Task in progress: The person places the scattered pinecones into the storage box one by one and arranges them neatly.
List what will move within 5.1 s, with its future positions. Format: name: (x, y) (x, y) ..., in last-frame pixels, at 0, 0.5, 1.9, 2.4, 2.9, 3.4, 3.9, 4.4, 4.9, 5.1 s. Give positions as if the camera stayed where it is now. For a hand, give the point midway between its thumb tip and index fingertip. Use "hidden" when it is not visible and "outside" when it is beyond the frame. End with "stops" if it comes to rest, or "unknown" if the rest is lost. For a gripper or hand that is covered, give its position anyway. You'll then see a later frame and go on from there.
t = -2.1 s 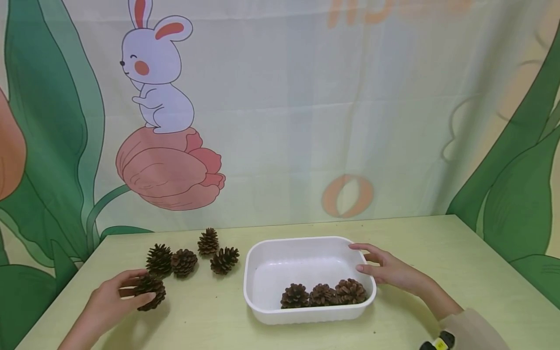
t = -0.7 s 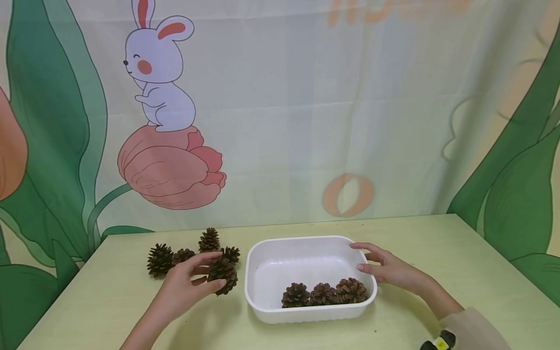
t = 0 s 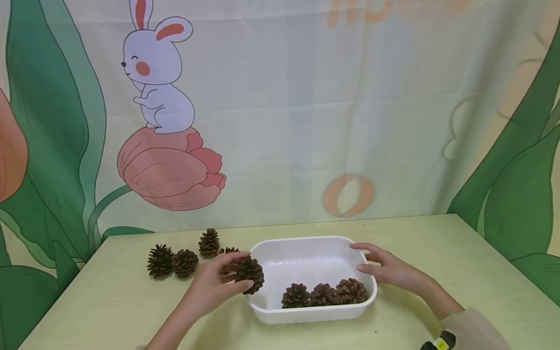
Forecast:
brown pinecone: (249, 275) (265, 280) (273, 293) stops
left hand: (254, 261) (269, 264) (276, 285) (277, 284) (276, 277) (263, 264) (246, 252) (239, 244) stops

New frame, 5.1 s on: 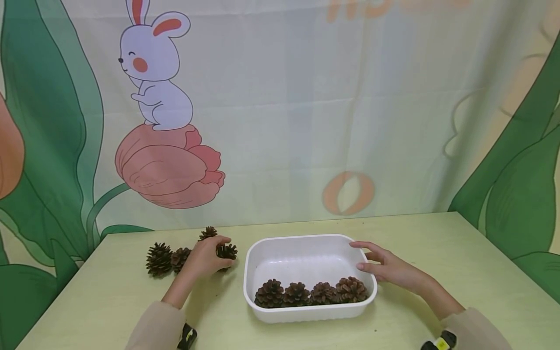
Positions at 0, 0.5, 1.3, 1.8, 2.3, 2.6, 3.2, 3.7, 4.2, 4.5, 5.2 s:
brown pinecone: (225, 255) (224, 254) (226, 251) (234, 247) (252, 248) (268, 250) (297, 253) (318, 258) (329, 259) (335, 259) (344, 265)
left hand: (236, 244) (236, 245) (237, 241) (245, 237) (261, 238) (275, 239) (302, 242) (322, 247) (331, 247) (336, 248) (342, 253)

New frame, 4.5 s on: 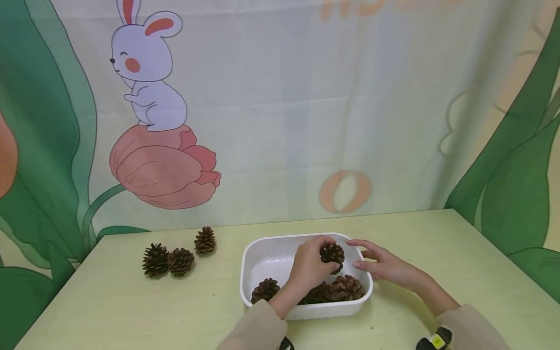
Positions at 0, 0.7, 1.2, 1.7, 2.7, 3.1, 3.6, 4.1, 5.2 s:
brown pinecone: (331, 258) (340, 263) stops
left hand: (332, 247) (338, 252) (340, 253) (328, 248) (257, 237) (230, 240) (207, 240) (192, 242) (191, 246)

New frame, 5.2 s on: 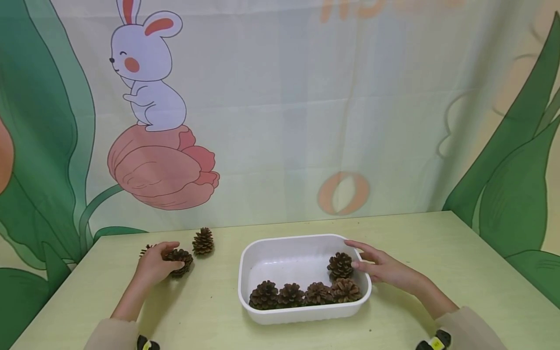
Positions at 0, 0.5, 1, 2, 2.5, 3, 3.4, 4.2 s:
brown pinecone: (179, 262) (180, 263) (182, 260) (223, 252) (252, 252) (277, 255) (294, 259) (314, 269)
left hand: (189, 247) (190, 247) (194, 245) (229, 238) (256, 239) (281, 243) (297, 246) (315, 255)

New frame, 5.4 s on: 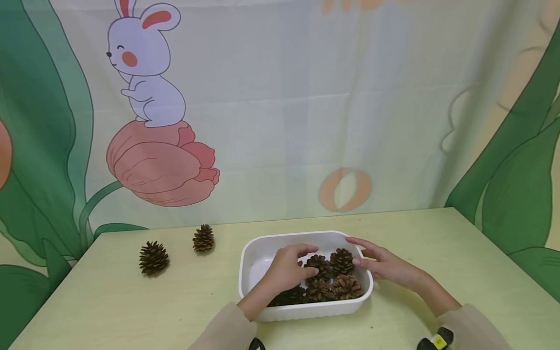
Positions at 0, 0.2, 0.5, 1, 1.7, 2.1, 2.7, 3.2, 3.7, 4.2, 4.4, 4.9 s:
left hand: (315, 253) (308, 252) (290, 249) (250, 242) (195, 238) (169, 234) (157, 233) (162, 236) (162, 242) (160, 241) (161, 240) (169, 242)

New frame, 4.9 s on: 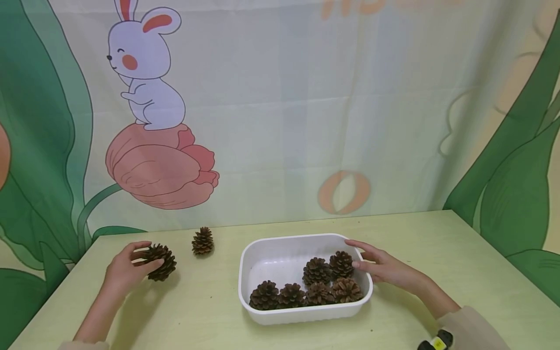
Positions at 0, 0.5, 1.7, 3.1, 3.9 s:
brown pinecone: (160, 262) (176, 263) (232, 255) (282, 261) (286, 267)
left hand: (168, 244) (184, 244) (236, 239) (284, 245) (289, 254)

